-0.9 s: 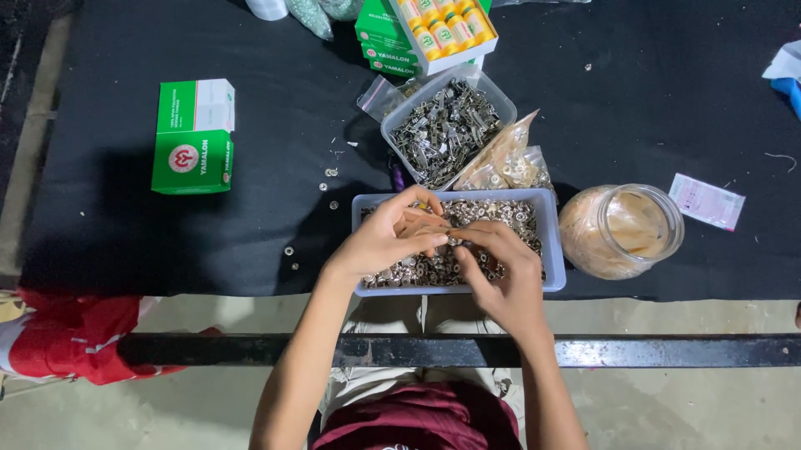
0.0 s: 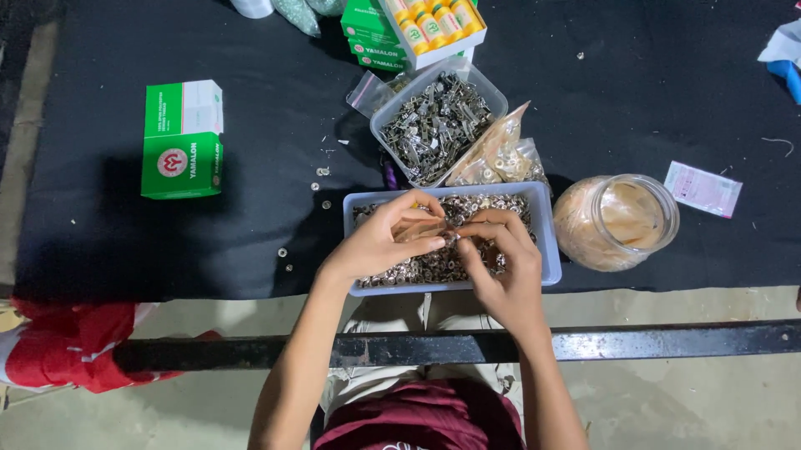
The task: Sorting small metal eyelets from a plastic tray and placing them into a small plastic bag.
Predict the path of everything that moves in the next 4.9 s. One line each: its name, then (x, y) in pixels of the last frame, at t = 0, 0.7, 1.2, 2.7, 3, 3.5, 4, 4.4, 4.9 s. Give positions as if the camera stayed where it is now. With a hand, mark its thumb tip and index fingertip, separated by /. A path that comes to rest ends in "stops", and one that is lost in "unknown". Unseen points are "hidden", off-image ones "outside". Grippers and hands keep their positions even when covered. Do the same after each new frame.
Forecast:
small clear plastic bag: (422, 230) (437, 234) (397, 163) (440, 228) (448, 236) (428, 208) (428, 199) (370, 177) (405, 188)
left hand: (442, 244)/(443, 214) (453, 261)/(458, 227) (406, 184)/(414, 169) (431, 213)/(458, 214) (445, 234)/(464, 220) (425, 200)/(445, 191) (418, 195)/(427, 192) (345, 170)/(375, 163) (391, 176)/(408, 178)
right hand: (462, 236)/(457, 230) (467, 231)/(465, 228) (433, 268)/(430, 252) (478, 235)/(490, 240) (471, 236)/(485, 242) (488, 222)/(490, 213) (451, 239)/(454, 207) (386, 274)/(426, 214) (423, 254)/(421, 223)

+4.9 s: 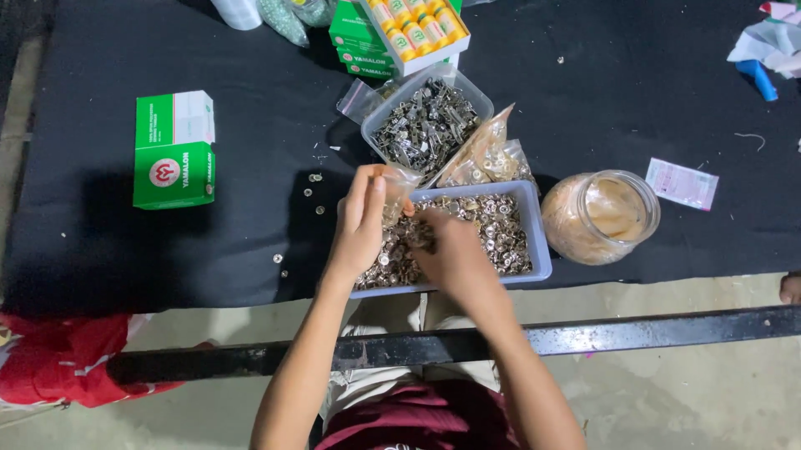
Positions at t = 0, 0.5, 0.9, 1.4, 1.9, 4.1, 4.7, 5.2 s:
small clear plastic bag: (396, 189) (409, 197) (403, 192) (401, 198) (409, 210) (423, 211) (421, 212) (438, 207)
left hand: (382, 178)/(399, 180) (397, 194)/(412, 184) (420, 205)/(417, 184) (414, 207)/(413, 184) (423, 221)/(425, 187) (349, 376)/(342, 380) (447, 256)/(445, 260) (458, 249)/(452, 179)
right hand: (415, 254)/(412, 224) (475, 242)/(453, 220) (454, 254)/(479, 238) (434, 237)/(433, 214) (445, 239)/(438, 216) (453, 213)/(450, 213) stops

